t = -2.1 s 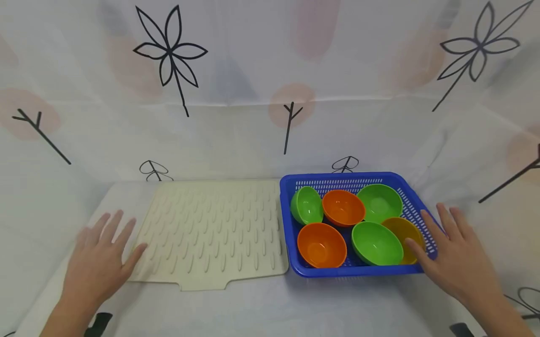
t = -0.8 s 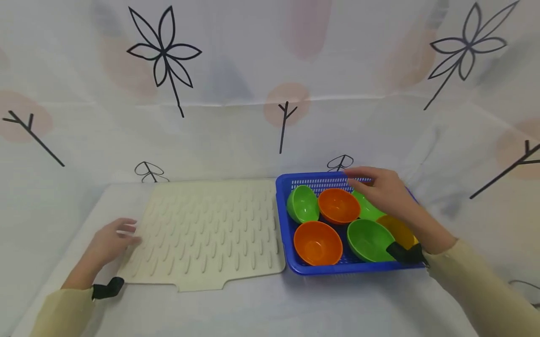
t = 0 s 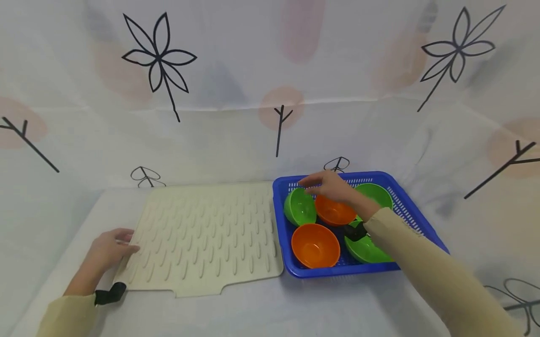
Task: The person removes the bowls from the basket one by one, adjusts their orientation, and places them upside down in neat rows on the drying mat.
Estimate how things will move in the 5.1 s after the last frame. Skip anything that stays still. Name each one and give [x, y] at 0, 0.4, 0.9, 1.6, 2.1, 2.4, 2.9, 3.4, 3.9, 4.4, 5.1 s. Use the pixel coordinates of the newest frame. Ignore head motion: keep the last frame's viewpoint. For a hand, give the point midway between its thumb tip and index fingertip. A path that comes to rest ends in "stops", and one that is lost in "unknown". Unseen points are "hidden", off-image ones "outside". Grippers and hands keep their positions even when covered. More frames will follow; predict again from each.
green plastic bowl: [300, 208] [300, 209] [299, 200] [306, 194] [297, 209] [289, 225] [276, 238] [267, 238] [261, 237] [259, 233] [254, 227]
left hand: [140, 242] [140, 242] [140, 242] [142, 235] [194, 223] [230, 231] [261, 243] [263, 239] [255, 238] [253, 238] [248, 236]
right hand: [311, 189] [308, 190] [310, 182] [328, 182] [317, 196] [309, 208] [296, 221] [291, 223] stops

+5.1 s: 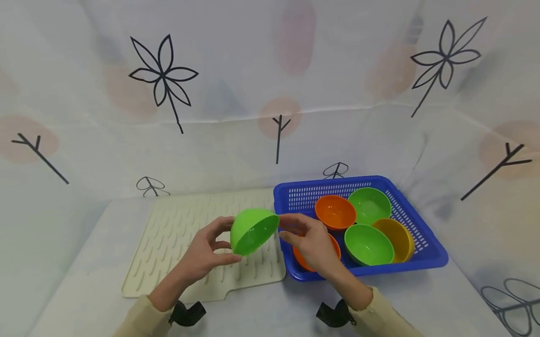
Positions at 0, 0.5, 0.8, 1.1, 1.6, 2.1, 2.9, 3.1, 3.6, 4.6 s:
green plastic bowl: [254, 231] [249, 233] [250, 235] [250, 237] [247, 238] [237, 239] [204, 227] [195, 221] [177, 215] [172, 212]
left hand: [249, 240] [246, 242] [250, 245] [251, 247] [247, 243] [236, 239] [206, 228] [196, 222] [177, 208] [173, 204]
right hand: [287, 227] [276, 230] [272, 233] [270, 235] [266, 238] [256, 238] [224, 226] [214, 224] [195, 221] [192, 220]

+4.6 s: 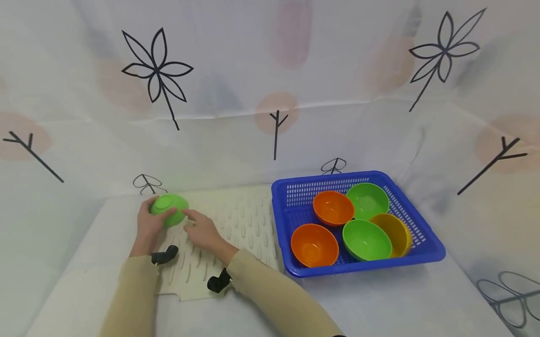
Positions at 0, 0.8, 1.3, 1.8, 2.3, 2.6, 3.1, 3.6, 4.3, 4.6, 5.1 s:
orange plastic bowl: [315, 246] [315, 246] [315, 246] [315, 246] [314, 246] [317, 245] [324, 243] [323, 238] [311, 234] [304, 234] [287, 242]
left hand: [170, 201] [170, 202] [170, 202] [170, 203] [170, 203] [172, 203] [171, 204] [171, 203] [170, 202] [173, 197] [211, 207]
right hand: [190, 217] [215, 205] [260, 193] [300, 195] [309, 230] [317, 226] [330, 222] [334, 221] [330, 217] [325, 218] [308, 225]

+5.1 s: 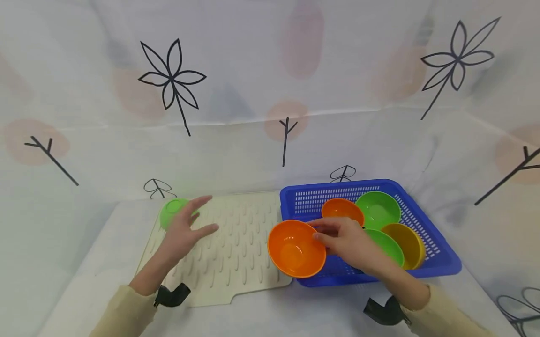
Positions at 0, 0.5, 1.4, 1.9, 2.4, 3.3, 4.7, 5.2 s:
orange plastic bowl: [297, 249] [278, 255] [265, 259] [260, 252] [258, 250] [255, 250] [249, 250] [234, 239]
left hand: [221, 211] [258, 245] [261, 254] [252, 247] [252, 252] [254, 258] [252, 247] [237, 237]
right hand: [317, 232] [300, 238] [289, 240] [288, 238] [286, 239] [278, 242] [266, 247] [255, 235]

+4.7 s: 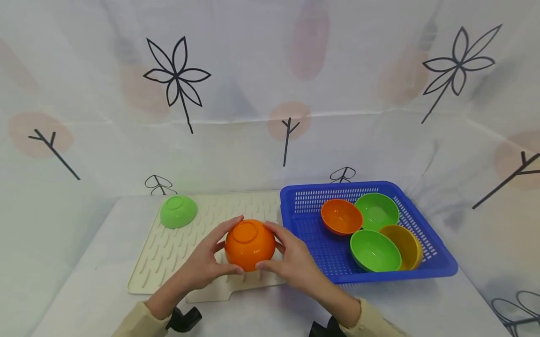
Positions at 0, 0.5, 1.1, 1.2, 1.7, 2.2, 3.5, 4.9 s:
orange plastic bowl: [250, 245] [235, 235] [226, 214] [226, 212] [224, 210] [221, 208] stops
left hand: [252, 244] [237, 234] [230, 214] [230, 212] [228, 205] [225, 201] stops
right hand: [266, 244] [255, 233] [248, 220] [248, 218] [244, 214] [239, 215] [244, 212] [353, 198]

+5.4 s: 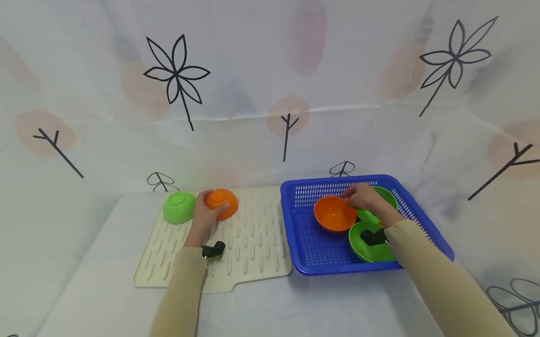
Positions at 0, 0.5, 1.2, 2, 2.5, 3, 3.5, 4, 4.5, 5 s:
orange plastic bowl: [335, 214] [331, 209] [332, 206] [309, 223] [285, 232] [274, 231] [263, 230] [260, 238] [256, 239] [253, 234]
left hand: [226, 198] [226, 198] [226, 199] [226, 199] [226, 198] [237, 193] [251, 214] [252, 226] [247, 233] [246, 229]
right hand: [352, 200] [351, 199] [352, 197] [330, 210] [308, 220] [296, 219] [286, 218] [283, 223] stops

